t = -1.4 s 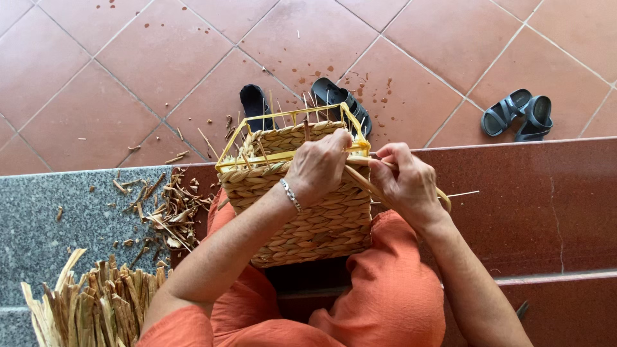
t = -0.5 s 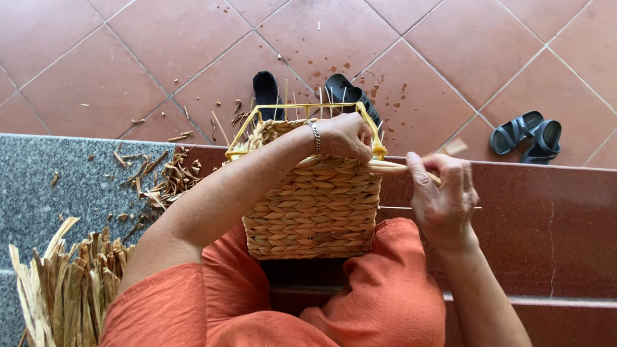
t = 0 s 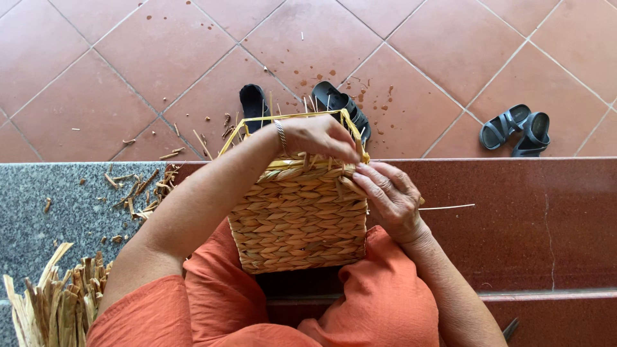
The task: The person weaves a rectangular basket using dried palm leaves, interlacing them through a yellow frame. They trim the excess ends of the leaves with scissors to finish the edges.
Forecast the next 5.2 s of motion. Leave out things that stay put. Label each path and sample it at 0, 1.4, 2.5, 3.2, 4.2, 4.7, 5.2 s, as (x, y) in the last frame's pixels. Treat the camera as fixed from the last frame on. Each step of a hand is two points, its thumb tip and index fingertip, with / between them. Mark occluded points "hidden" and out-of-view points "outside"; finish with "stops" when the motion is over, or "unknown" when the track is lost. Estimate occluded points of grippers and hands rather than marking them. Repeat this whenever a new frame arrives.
woven rectangular basket with yellow frame: (297, 198) (300, 195) (312, 190) (309, 191) (299, 185) (290, 192) (294, 186)
left hand: (354, 159)/(357, 160) (363, 154)/(355, 149) (380, 154)/(376, 133) (385, 143)/(381, 136) (241, 146)/(241, 140) (258, 152)/(257, 152) (281, 170)/(271, 163)
right hand: (356, 183)/(357, 171) (378, 163)/(374, 156) (427, 167)/(419, 172) (410, 137)/(411, 136) (358, 181)/(364, 186) (303, 180)/(311, 161) (287, 151)/(293, 150)

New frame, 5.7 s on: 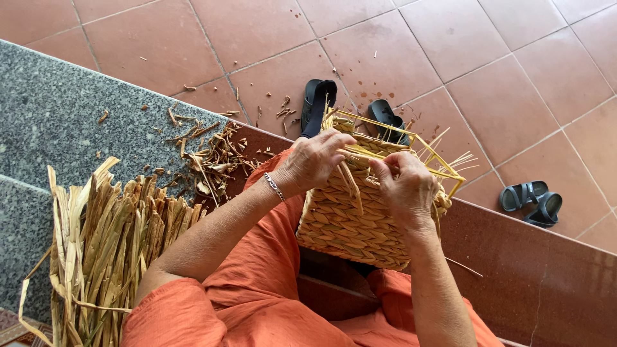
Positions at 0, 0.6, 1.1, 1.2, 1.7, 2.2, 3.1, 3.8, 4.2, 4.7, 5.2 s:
woven rectangular basket with yellow frame: (371, 195) (372, 186) (360, 202) (359, 190) (360, 193) (360, 188) (372, 178) (373, 182) (375, 190) (376, 192) (383, 191)
long dried palm leaf strip: hidden hidden hidden hidden hidden (311, 199) (411, 225) (424, 228) (444, 243) (388, 226) (384, 224)
left hand: (342, 157)/(348, 142) (334, 153)/(338, 141) (339, 159)/(339, 135) (305, 170)/(306, 145) (127, 225)/(129, 225) (312, 214)/(306, 202) (331, 149)/(338, 136) (337, 161)/(340, 159) (347, 160)/(355, 147) (358, 171)/(354, 163) (351, 157)/(352, 158)
right hand: (372, 160)/(386, 163) (349, 218)/(341, 211) (361, 174)/(367, 168) (371, 172)/(374, 167) (367, 169)/(373, 167) (322, 190)/(315, 178) (347, 157)/(350, 152) (354, 183)/(358, 183) (374, 168)/(394, 176) (382, 159)/(397, 165) (380, 179)/(397, 191)

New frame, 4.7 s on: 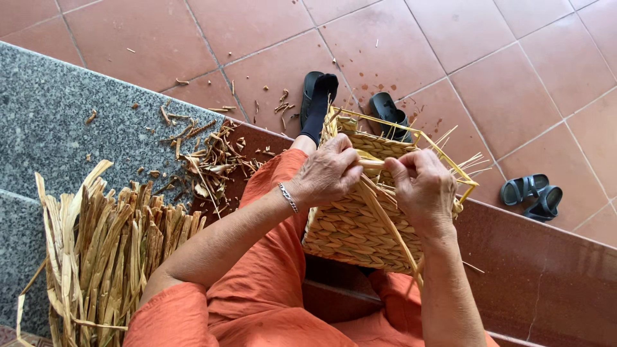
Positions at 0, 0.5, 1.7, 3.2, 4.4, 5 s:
woven rectangular basket with yellow frame: (379, 193) (385, 190) (385, 187) (396, 186) (388, 193) (387, 193)
long dried palm leaf strip: (390, 227) (385, 224) (369, 207) (356, 118) (448, 156) (427, 186)
left hand: (361, 170)/(357, 162) (352, 154)/(354, 155) (362, 161)/(372, 156) (363, 83)/(349, 67) (401, 153)/(402, 134) (386, 162)/(383, 157)
right hand: (387, 159)/(402, 165) (383, 178)/(400, 190) (370, 183)/(372, 171) (357, 177)/(365, 164) (417, 180)/(416, 175) (431, 195)/(456, 213)

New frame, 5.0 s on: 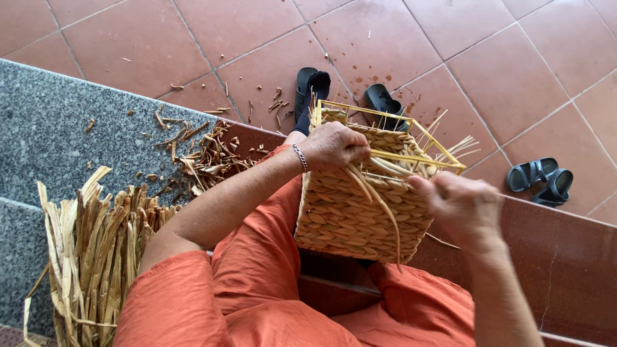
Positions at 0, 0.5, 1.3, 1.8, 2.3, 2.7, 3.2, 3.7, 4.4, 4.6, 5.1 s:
long dried palm leaf strip: (410, 175) (364, 240) (295, 63) (279, 49) (301, 44) (261, 82) (245, 118) (239, 153) (246, 161) (244, 142) (255, 118)
left hand: (368, 154)/(366, 150) (366, 163)/(367, 150) (352, 129)/(359, 137) (363, 165)/(363, 146) (362, 163)/(359, 152) (362, 153)/(362, 152) (364, 160)/(357, 152) (359, 160)/(357, 153) (376, 142)/(362, 140) (336, 102)/(334, 97) (343, 146)/(344, 143)
right hand: (414, 183)/(441, 200) (377, 222)/(351, 207) (362, 169)/(364, 161) (371, 164)/(375, 158) (368, 170)/(371, 160) (375, 163)/(377, 160) (376, 160)/(391, 164) (369, 159)/(373, 157) (360, 171)/(355, 160) (361, 169)/(356, 160) (364, 167)/(358, 160)

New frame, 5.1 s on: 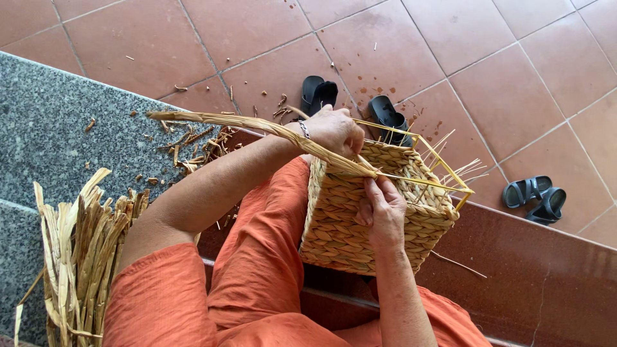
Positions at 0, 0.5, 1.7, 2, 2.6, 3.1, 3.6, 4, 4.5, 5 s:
long dried palm leaf strip: (262, 126) (259, 125) (266, 173) (265, 227) (262, 230) (252, 237) (251, 246) (269, 237) (279, 205) (297, 154)
left hand: (350, 158)/(351, 154) (337, 166)/(341, 161) (350, 161)/(336, 158) (357, 175)/(355, 164) (371, 177)/(375, 162) (369, 172)/(369, 159) (367, 185)/(354, 189) (300, 197)/(287, 202) (352, 166)/(354, 151) (347, 188)/(352, 174)
right hand: (371, 181)/(365, 173) (369, 179)/(363, 171) (374, 177)/(368, 166) (373, 178)/(366, 169) (372, 180)/(364, 175) (370, 181)/(362, 175) (371, 180)/(365, 170) (369, 181)/(366, 169) (369, 181)/(365, 167) (349, 168)/(351, 162)

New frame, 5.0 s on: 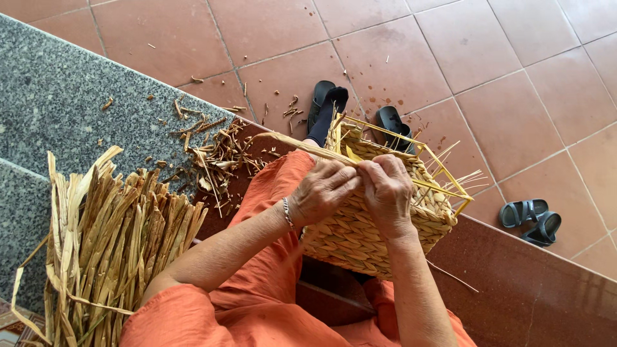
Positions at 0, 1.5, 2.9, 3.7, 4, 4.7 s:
woven rectangular basket with yellow frame: (381, 200) (380, 194) (377, 202) (376, 191) (381, 192) (382, 186)
long dried palm leaf strip: (308, 148) (312, 236) (310, 176) (315, 184) (275, 191) (287, 195)
left hand: (353, 187)/(361, 174) (349, 169)/(344, 165) (289, 167)/(293, 155) (331, 159)/(339, 156) (352, 163)/(359, 164) (357, 140)/(359, 133)
right hand: (358, 168)/(360, 163) (363, 172)/(362, 163) (351, 191)/(345, 175) (352, 188)/(346, 166) (354, 186)/(351, 162) (356, 188)/(364, 186)

